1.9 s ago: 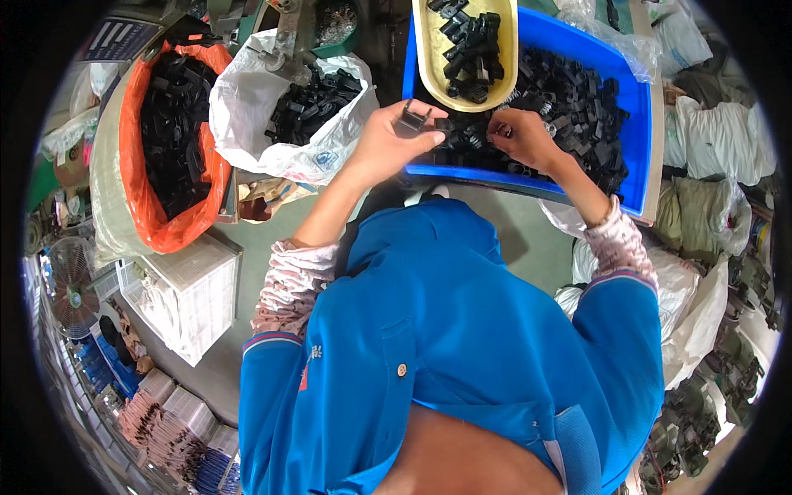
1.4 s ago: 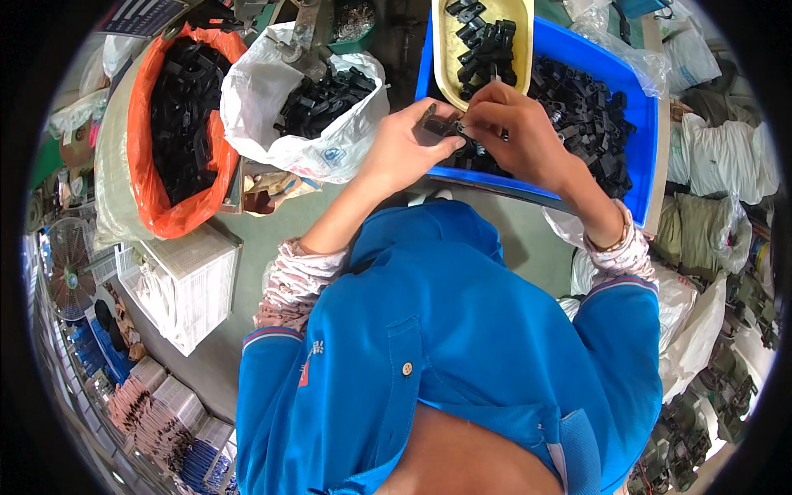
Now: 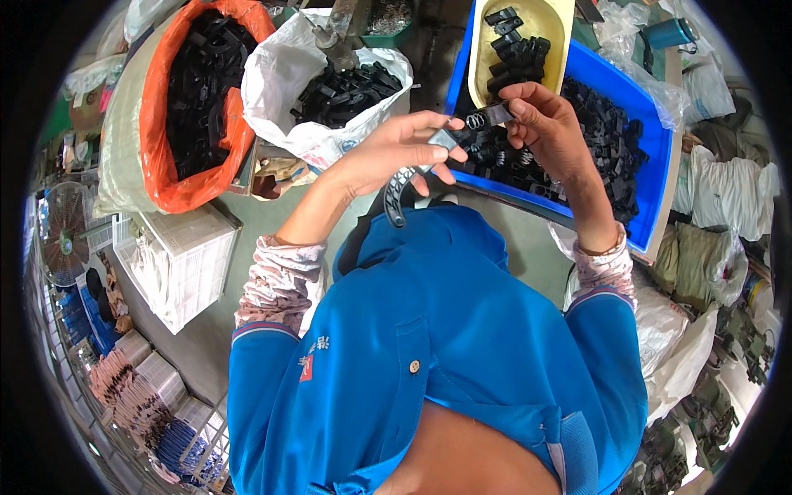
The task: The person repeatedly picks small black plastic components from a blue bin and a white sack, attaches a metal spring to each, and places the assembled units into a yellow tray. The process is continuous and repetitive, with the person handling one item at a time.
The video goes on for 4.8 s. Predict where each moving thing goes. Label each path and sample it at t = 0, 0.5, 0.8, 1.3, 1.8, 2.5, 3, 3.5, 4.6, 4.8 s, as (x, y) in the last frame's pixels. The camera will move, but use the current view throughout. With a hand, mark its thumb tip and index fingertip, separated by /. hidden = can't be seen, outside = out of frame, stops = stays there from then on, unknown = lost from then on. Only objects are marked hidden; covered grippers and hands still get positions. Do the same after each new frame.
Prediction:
curved black plastic handle: (406, 173) (425, 170) (450, 134) (404, 103) (378, 75) (318, 82) (309, 53) (314, 39) hidden hidden
small black plastic slider block: (497, 114) (482, 133) (477, 120) hidden hidden hidden hidden hidden hidden hidden
black plastic hinge piece: hidden hidden hidden (498, 24) (513, 42) (361, 57) (342, 39) (360, 29) hidden hidden
left hand: (447, 150)/(459, 132) (464, 160)/(473, 142) (472, 144)/(455, 125) (414, 123)/(390, 128) (382, 95)/(366, 94) (322, 94)/(308, 91) (304, 65)/(312, 39) (311, 49)/(302, 40) (256, 98)/(253, 81) (207, 130)/(209, 113)
right hand: (515, 101)/(504, 98) (493, 121)/(494, 119) (497, 124)/(481, 125) (506, 27)/(499, 14) (504, 45)/(499, 34) (358, 70)/(350, 50) (342, 54)/(337, 35) (354, 48)/(351, 22) (410, 21)/(409, 21) (375, 17)/(370, 22)

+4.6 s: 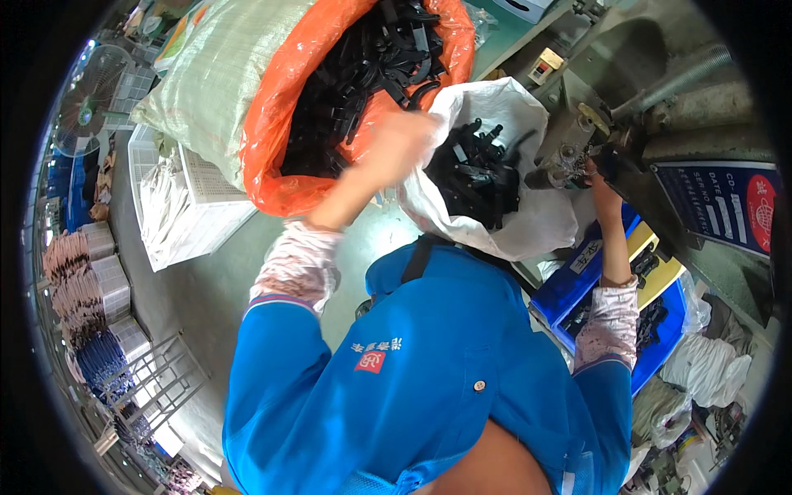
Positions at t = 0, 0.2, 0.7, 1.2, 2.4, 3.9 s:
curved black plastic handle: hidden hidden hidden hidden (557, 325) (608, 324)
small black plastic slider block: hidden hidden hidden hidden (572, 323) (613, 331)
left hand: (432, 146)/(440, 126) (325, 115)/(339, 98) (321, 120)/(327, 102) (321, 111)/(328, 102) (556, 331)/(575, 317) (610, 342)/(617, 327)
right hand: (583, 161)/(581, 159) (591, 174)/(581, 170) (582, 168)/(576, 182) (592, 178)/(583, 191) (570, 334)/(580, 331) (619, 345)/(611, 340)

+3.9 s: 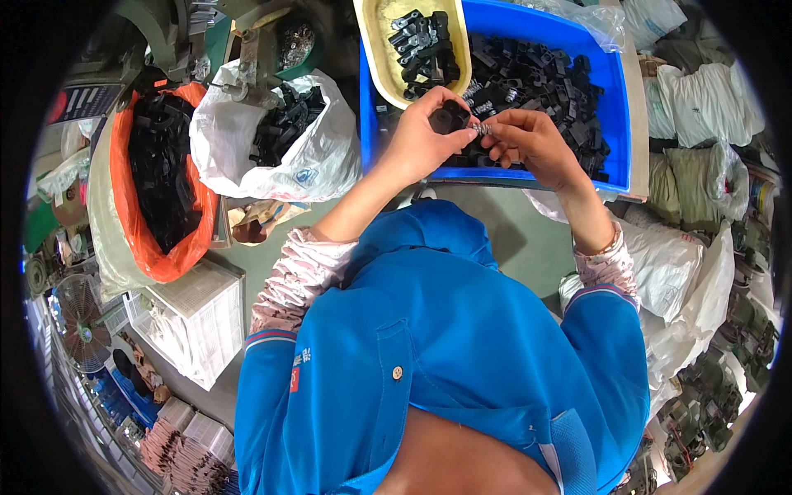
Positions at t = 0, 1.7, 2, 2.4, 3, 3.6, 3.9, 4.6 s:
curved black plastic handle: (444, 120) (373, 126) (370, 127) (368, 153) (351, 195) (356, 201) (356, 202) (366, 192)
small black plastic slider block: (463, 120) (398, 109) (416, 106) (413, 104) (420, 104) (404, 131) (403, 130) (398, 155)
small metal coil spring: (483, 127) (404, 105) (400, 105) (392, 109) (400, 115) (395, 149) (394, 150) hidden
left hand: (475, 134)/(465, 112) (413, 114)/(394, 101) (398, 112)/(395, 108) (383, 113)/(384, 110) (374, 162)/(382, 133) (392, 178)/(395, 150) (391, 176)/(394, 148) (403, 182)/(394, 160)
right hand: (492, 126)/(484, 131) (445, 90)/(433, 98) (448, 88)/(435, 123) (426, 81)/(428, 111) (422, 73)/(427, 115) (388, 108)/(415, 119) (390, 107)/(417, 116) (386, 149)/(409, 149)

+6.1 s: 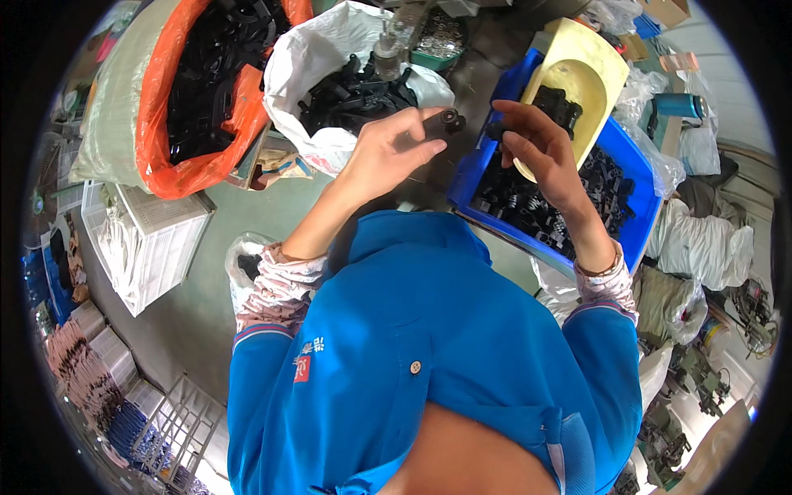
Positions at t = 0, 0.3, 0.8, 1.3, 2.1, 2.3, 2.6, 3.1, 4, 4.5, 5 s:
curved black plastic handle: (427, 129) (409, 115) (372, 88) (365, 39) (370, 40) (377, 44) (370, 44) (365, 45) hidden hidden hidden
black plastic hinge piece: (497, 129) (459, 104) (428, 77) (407, 38) (414, 36) (420, 45) (413, 42) (404, 42) hidden hidden hidden
curved black plastic handle: hidden hidden hidden hidden hidden hidden hidden hidden (189, 129) (197, 104) (386, 143)
left hand: (437, 148)/(416, 145) (412, 133)/(386, 131) (374, 101)/(366, 90) (361, 51)/(374, 25) (377, 50)/(382, 28) (375, 55)/(389, 33) (356, 57)/(357, 43) (356, 60)/(353, 47) (192, 130)/(179, 118) (146, 129)/(162, 98) (423, 159)/(422, 140)
right hand: (508, 135)/(495, 113) (457, 114)/(454, 93) (420, 94)/(419, 69) (403, 58)/(407, 33) (413, 47)/(420, 21) (409, 60)/(415, 35) (452, 55)/(451, 50) (447, 44)/(453, 33) (427, 37)/(417, 36) (445, 43)/(435, 44) (507, 199)/(505, 186)

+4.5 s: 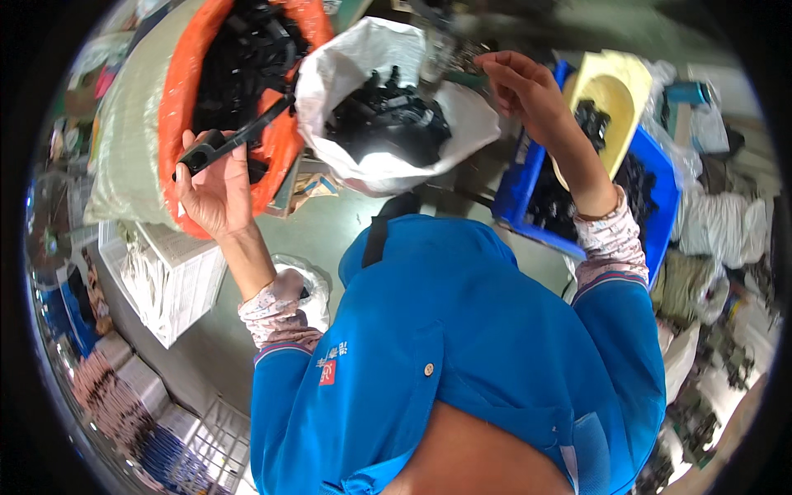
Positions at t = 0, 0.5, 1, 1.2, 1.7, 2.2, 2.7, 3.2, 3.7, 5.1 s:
curved black plastic handle: (231, 141) (442, 170) (511, 236) (489, 241) (486, 195) (515, 203) (492, 187) (472, 172) (423, 128) (410, 132)
small black plastic slider block: hidden (546, 198) (545, 240) (519, 230) (513, 203) (533, 207) (519, 182) (523, 174) (486, 130) (455, 80)
small metal coil spring: hidden hidden hidden hidden hidden (549, 209) (525, 179) (507, 167) (465, 131) hidden
left hand: (177, 173)/(188, 137) (479, 183)/(474, 164) (540, 232)/(535, 221) (516, 225)/(516, 211) (512, 213)/(508, 193) (533, 220)/(537, 201) (525, 196)/(521, 178) (497, 174)/(497, 171) (462, 137)/(449, 119) (427, 111)/(443, 97)
right hand: (488, 65)/(476, 65) (544, 205)/(542, 193) (548, 262)/(552, 247) (558, 222)/(555, 212) (538, 200)/(540, 197) (559, 216)/(562, 211) (553, 192)/(544, 176) (537, 189)/(529, 170) (505, 137)/(497, 118) (481, 78)/(470, 62)

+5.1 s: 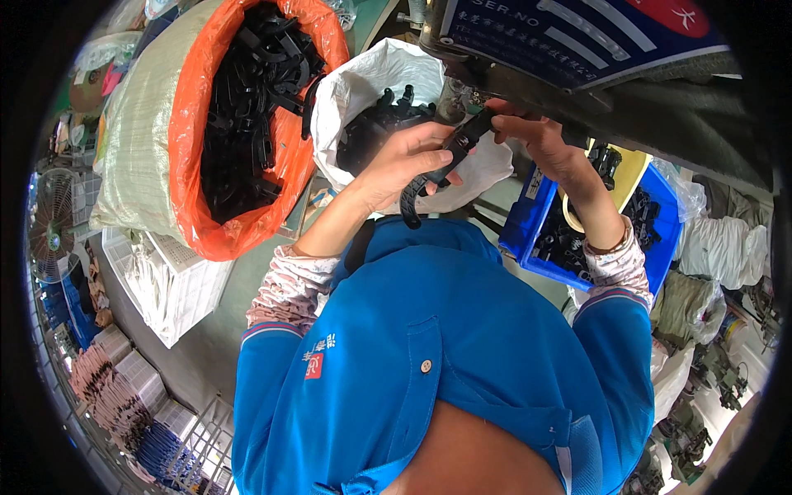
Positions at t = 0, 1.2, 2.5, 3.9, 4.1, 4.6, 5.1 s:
curved black plastic handle: (431, 173) (479, 181) (438, 133) (436, 107) (426, 108) hidden hidden
black plastic hinge piece: hidden (601, 146) (485, 124) (480, 105) (471, 97) hidden hidden
left hand: (449, 155)/(466, 138) (487, 195)/(472, 195) (433, 152)/(414, 148) (423, 120)/(421, 106) (425, 124)/(420, 112) (280, 130)/(268, 129) (271, 162)/(271, 134)
right hand: (506, 125)/(495, 105) (598, 150)/(610, 145) (491, 129)/(491, 115) (484, 81)/(483, 68) (485, 92)/(484, 77) (504, 89)/(504, 82) (478, 94)/(471, 92)

